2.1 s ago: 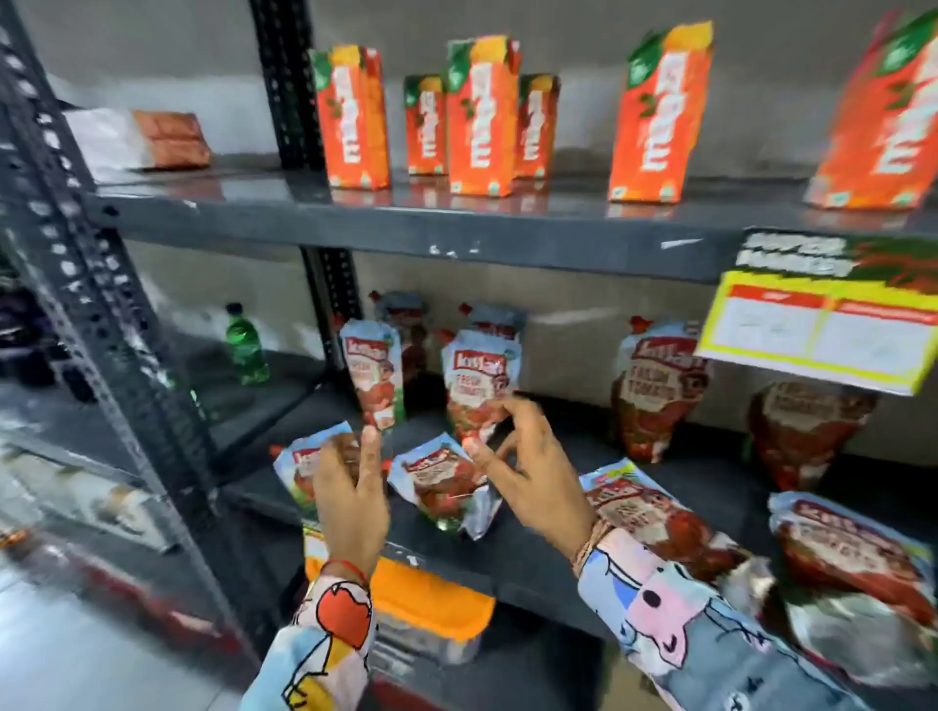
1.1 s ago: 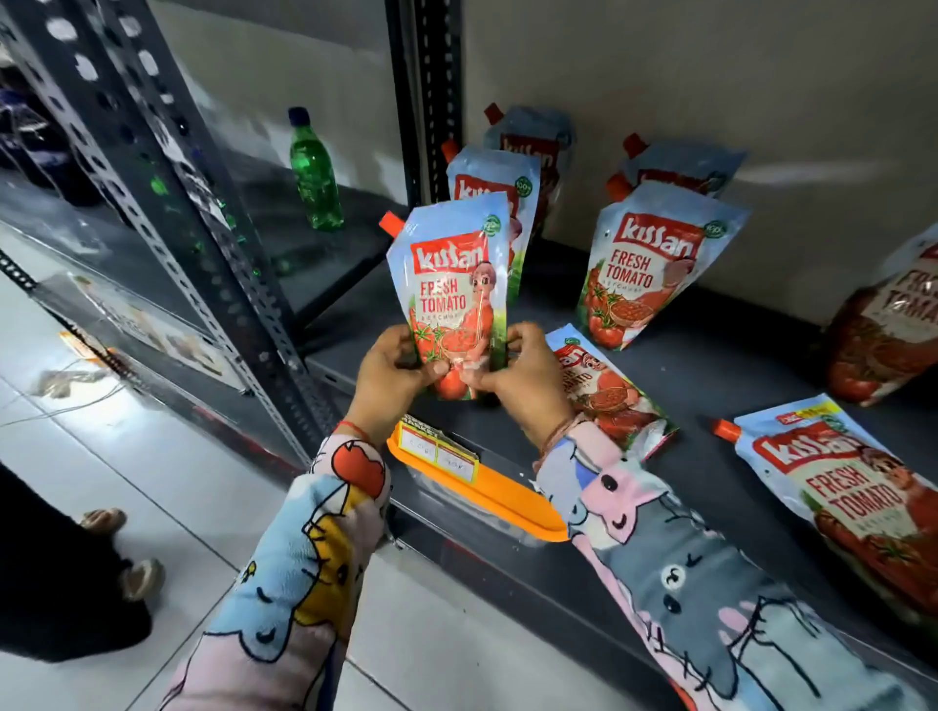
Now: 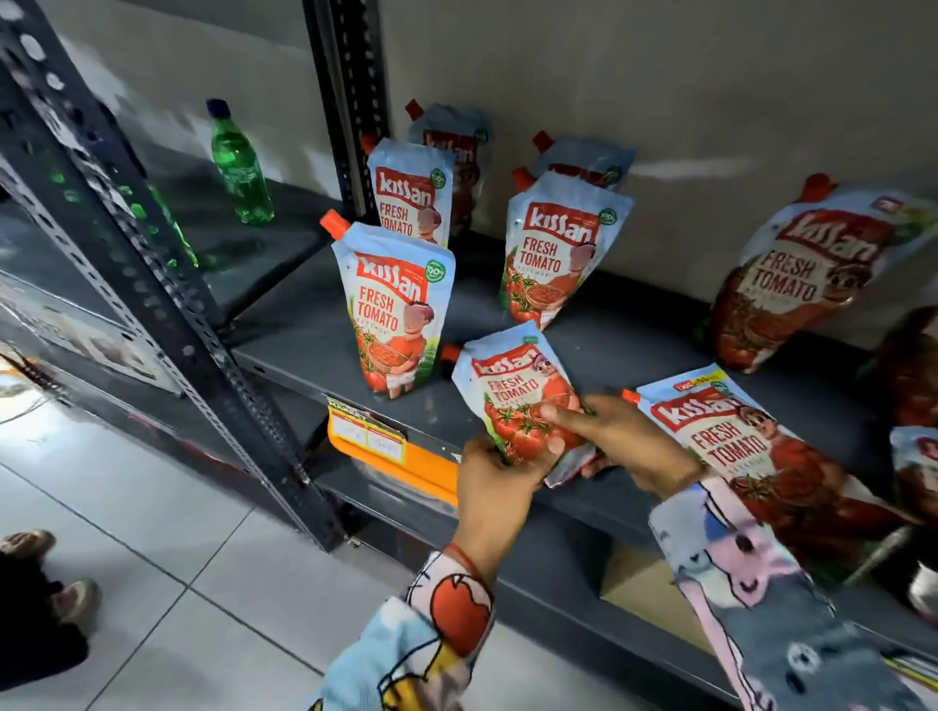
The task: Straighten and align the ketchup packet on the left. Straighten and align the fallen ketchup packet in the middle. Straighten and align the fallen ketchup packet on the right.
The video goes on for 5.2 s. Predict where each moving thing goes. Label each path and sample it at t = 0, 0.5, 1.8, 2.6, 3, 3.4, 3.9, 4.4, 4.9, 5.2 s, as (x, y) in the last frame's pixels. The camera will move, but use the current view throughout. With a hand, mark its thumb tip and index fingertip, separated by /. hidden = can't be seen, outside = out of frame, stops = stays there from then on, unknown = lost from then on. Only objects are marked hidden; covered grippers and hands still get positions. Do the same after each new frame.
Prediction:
small Kissan ketchup pouch: (520, 399) (504, 340) (573, 386) stops
large Kissan ketchup pouch: (755, 462) (755, 462) (746, 423) (839, 448) (819, 450) stops
large Kissan ketchup pouch: (919, 491) (919, 491) (919, 491) (919, 491) (921, 517) outside outside outside stops
left hand: (557, 441)/(544, 433) (460, 424)/(443, 372) (835, 515)/(762, 448) (802, 555)/(770, 487) outside outside outside outside outside outside
right hand: (536, 409)/(543, 429) (476, 421)/(509, 391) (817, 446)/(819, 443) (903, 582)/outside outside outside outside outside outside outside

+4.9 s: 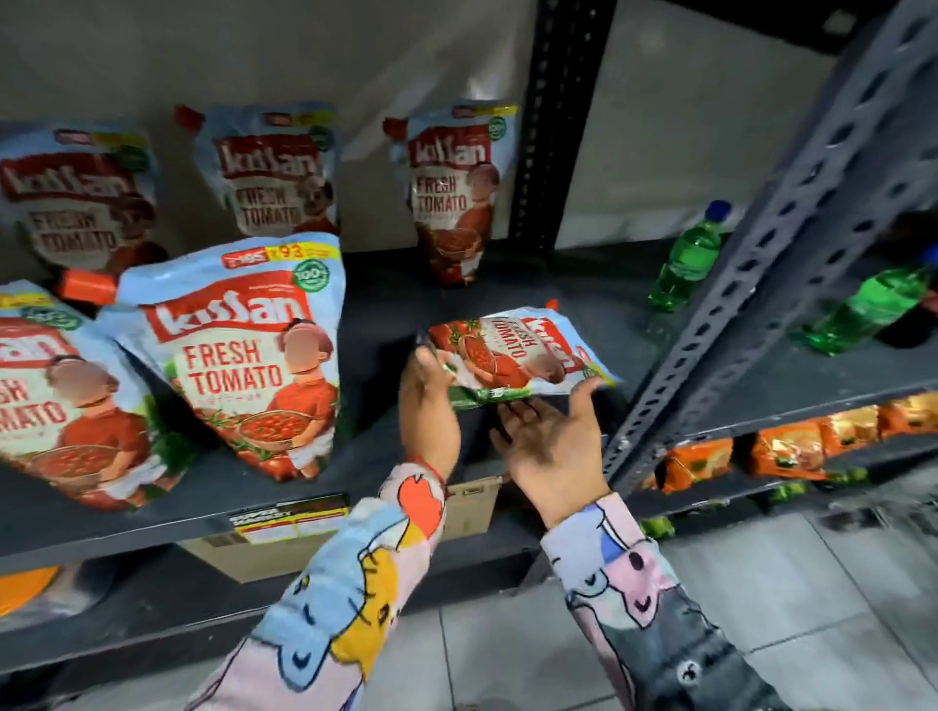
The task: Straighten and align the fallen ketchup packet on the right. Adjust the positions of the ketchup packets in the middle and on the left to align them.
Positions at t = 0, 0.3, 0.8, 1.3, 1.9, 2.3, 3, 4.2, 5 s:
large Kissan ketchup pouch: (66, 403) (66, 403) (66, 403) (66, 403) (66, 403) (66, 403) (66, 403) (66, 403) (22, 401)
large Kissan ketchup pouch: (510, 356) (503, 376) (494, 356) (465, 324) (532, 316) stops
left hand: (427, 346)/(456, 352) (403, 396)/(426, 398) (486, 416)/(478, 369) (460, 430)/(409, 343) (534, 395)/(490, 329) (488, 236)/(504, 237) (307, 500)/(250, 472) (237, 509)/(173, 478) (61, 512)/(28, 414)
right hand: (585, 371)/(517, 374) (558, 360)/(535, 371) (524, 407)/(506, 376) (483, 411)/(484, 377) (521, 419)/(547, 357) (526, 410)/(552, 357) (360, 496)/(421, 402) (283, 508)/(329, 437) (42, 517)/(85, 426)

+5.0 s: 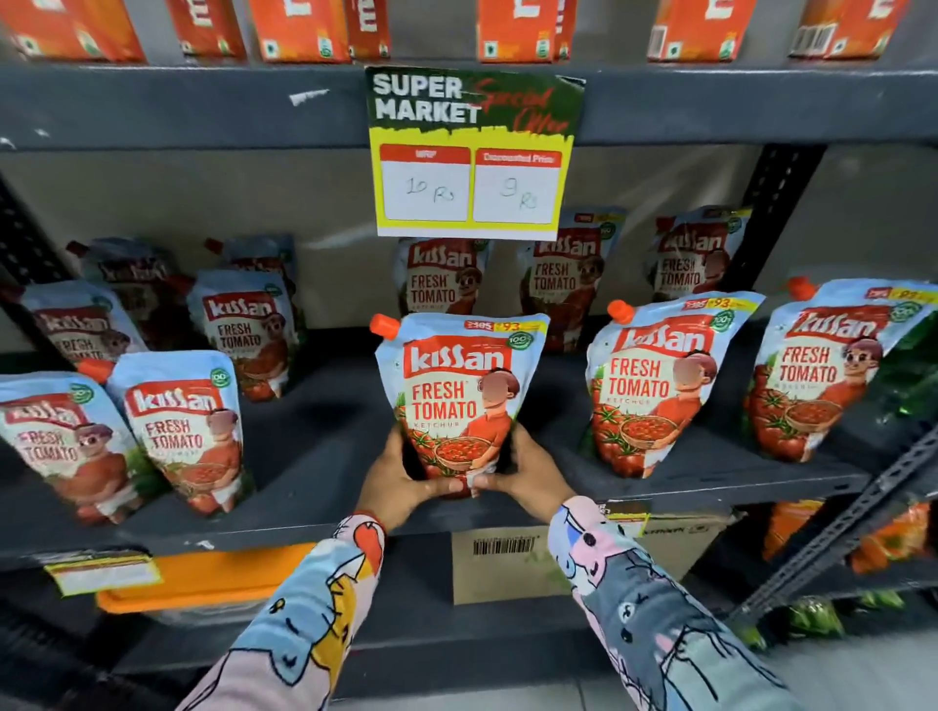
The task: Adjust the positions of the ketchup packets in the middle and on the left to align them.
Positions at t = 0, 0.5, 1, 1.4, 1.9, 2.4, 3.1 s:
small Kissan ketchup pouch: (66, 444) (66, 444) (66, 444) (66, 444) (66, 444) (93, 437) (56, 438)
small Kissan ketchup pouch: (188, 430) (188, 430) (188, 430) (206, 424) (229, 425) (234, 419) (245, 419)
left hand: (467, 485)/(423, 414) (463, 487)/(416, 431) (177, 529)/(135, 503) (202, 504)/(175, 455) (183, 515)/(142, 479) (130, 500)/(60, 449) (90, 501)/(29, 448)
right hand: (464, 485)/(479, 423) (468, 483)/(495, 419) (236, 544)/(293, 442) (206, 504)/(241, 453) (233, 504)/(271, 455) (208, 497)/(262, 428) (214, 503)/(250, 446)

